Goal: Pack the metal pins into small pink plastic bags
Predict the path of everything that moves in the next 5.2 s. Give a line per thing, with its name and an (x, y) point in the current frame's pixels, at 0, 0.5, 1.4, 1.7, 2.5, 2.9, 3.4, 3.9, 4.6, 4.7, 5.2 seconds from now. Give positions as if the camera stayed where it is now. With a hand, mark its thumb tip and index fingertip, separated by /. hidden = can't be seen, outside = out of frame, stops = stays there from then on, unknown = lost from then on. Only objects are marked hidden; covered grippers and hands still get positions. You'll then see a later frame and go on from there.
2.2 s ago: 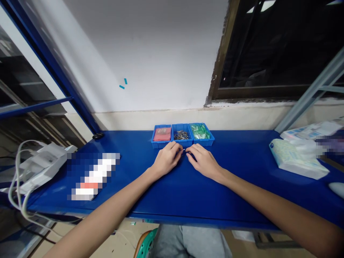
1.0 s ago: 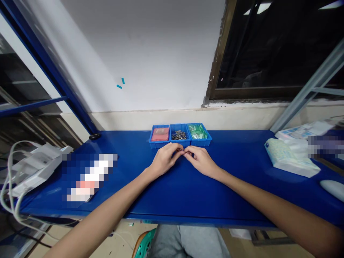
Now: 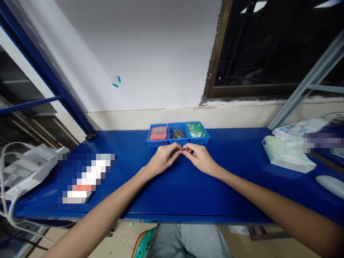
left hand: (182, 152)/(183, 152) (176, 148)/(180, 144) (179, 153)/(182, 151) (180, 154)/(181, 153) (179, 152)/(181, 152) (180, 151)/(183, 151) (179, 152)/(181, 152) (184, 154)/(186, 152) (172, 135)/(176, 131) (175, 144)/(175, 143) (178, 156)/(178, 155)
right hand: (184, 152)/(182, 153) (181, 156)/(182, 160) (183, 156)/(186, 162) (184, 152)/(186, 159) (185, 152)/(185, 157) (184, 153)/(182, 155) (183, 153)/(182, 158) (183, 153)/(181, 155) (183, 136)/(181, 135) (184, 143)/(181, 143) (186, 155)/(183, 155)

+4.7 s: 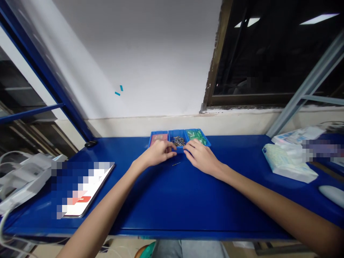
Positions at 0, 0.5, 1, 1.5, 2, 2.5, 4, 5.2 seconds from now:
thin metal pin: (176, 164) (183, 164) (183, 165) (184, 163) stops
left hand: (176, 153)/(176, 151) (179, 164)/(179, 164) (181, 166)/(180, 165) (181, 164)/(182, 161) (180, 163)/(182, 159) (184, 163)/(183, 162) (186, 160)/(188, 159) (184, 160)/(187, 160)
right hand: (185, 151)/(182, 152) (187, 163)/(184, 163) (187, 164)/(186, 167) (186, 164)/(188, 167) (187, 164)/(188, 166) (189, 162)/(189, 166) (188, 161)/(186, 162) (186, 165)/(189, 169)

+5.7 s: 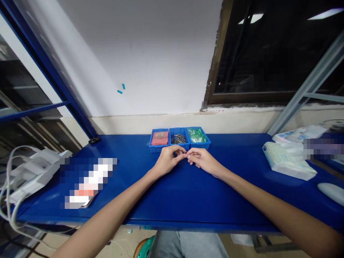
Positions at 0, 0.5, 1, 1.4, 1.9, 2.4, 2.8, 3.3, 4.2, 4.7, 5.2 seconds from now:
small blue plastic bin: (160, 140) (160, 140) (160, 140) (160, 140) (160, 140) (160, 140) (160, 140) (160, 140) (160, 140) (157, 141) (162, 157)
stack of pink plastic bags: (160, 138) (160, 138) (160, 138) (160, 138) (160, 138) (160, 138) (160, 138) (160, 138) (160, 138) (157, 140) (162, 155)
left hand: (188, 154)/(187, 152) (175, 144)/(177, 138) (168, 174)/(169, 161) (167, 182)/(165, 164) (169, 182)/(163, 163) (163, 171)/(158, 157) (157, 174)/(150, 158) (159, 178)/(157, 161) (153, 136)/(153, 130) unknown
right hand: (186, 155)/(187, 158) (187, 136)/(185, 138) (202, 172)/(200, 162) (198, 179)/(194, 160) (196, 180)/(191, 163) (196, 179)/(192, 165) (197, 179)/(193, 162) (196, 181)/(191, 163) (192, 162)/(186, 158) (160, 158)/(157, 150) (172, 172)/(169, 169)

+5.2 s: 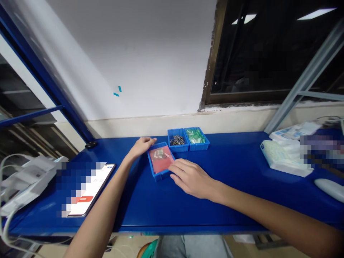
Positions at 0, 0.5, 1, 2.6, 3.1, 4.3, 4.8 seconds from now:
small blue plastic bin: (161, 161) (167, 161) (175, 162) (153, 147) (153, 144) (160, 142) (160, 142)
stack of pink plastic bags: (162, 158) (170, 160) (179, 164) (187, 167) (184, 168) stops
left hand: (157, 139)/(153, 146) (164, 136)/(164, 144) (175, 141)/(182, 146) (144, 132)/(147, 134) (166, 149)/(169, 141) (181, 225)/(191, 206) unknown
right hand: (172, 175)/(168, 173) (177, 172)/(172, 153) (180, 173)/(175, 149) (207, 176)/(193, 153) (190, 175)/(180, 160) (191, 179)/(185, 170) (191, 179)/(184, 170)

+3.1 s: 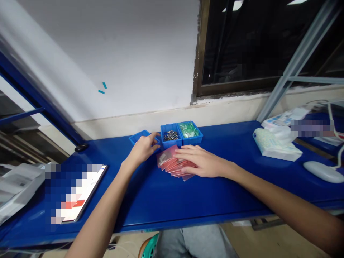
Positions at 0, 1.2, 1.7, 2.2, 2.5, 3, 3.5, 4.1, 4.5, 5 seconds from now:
small blue plastic bin: (144, 141) (151, 138) stops
stack of pink plastic bags: (176, 163) (176, 165) (176, 164) (177, 164) (182, 164) (183, 163) (184, 163) (183, 168) stops
left hand: (159, 146)/(162, 137) (171, 222)/(181, 201) unknown
right hand: (183, 169)/(173, 156) (184, 173)/(178, 165) (184, 173)/(178, 165) (184, 173)/(176, 163) (189, 172)/(181, 150) (192, 160)/(184, 149) (190, 164)/(182, 151) (194, 159)/(188, 151) (200, 169)/(199, 162) (204, 174)/(191, 169)

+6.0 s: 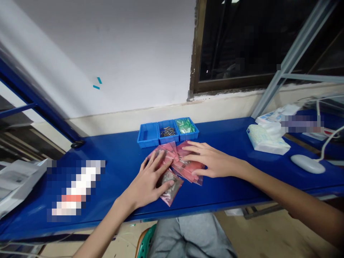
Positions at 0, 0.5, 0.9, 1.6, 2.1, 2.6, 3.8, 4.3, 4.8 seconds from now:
left hand: (173, 183)/(173, 159) (174, 181)/(176, 159) (174, 183)/(176, 160) (174, 178)/(174, 158) (174, 176)/(175, 157) (161, 139)/(164, 136) stops
right hand: (195, 175)/(182, 161) (197, 175)/(191, 164) (195, 177)/(182, 164) (196, 173)/(184, 160) (192, 168)/(183, 153) (188, 135)/(184, 135) (191, 135)/(185, 134) stops

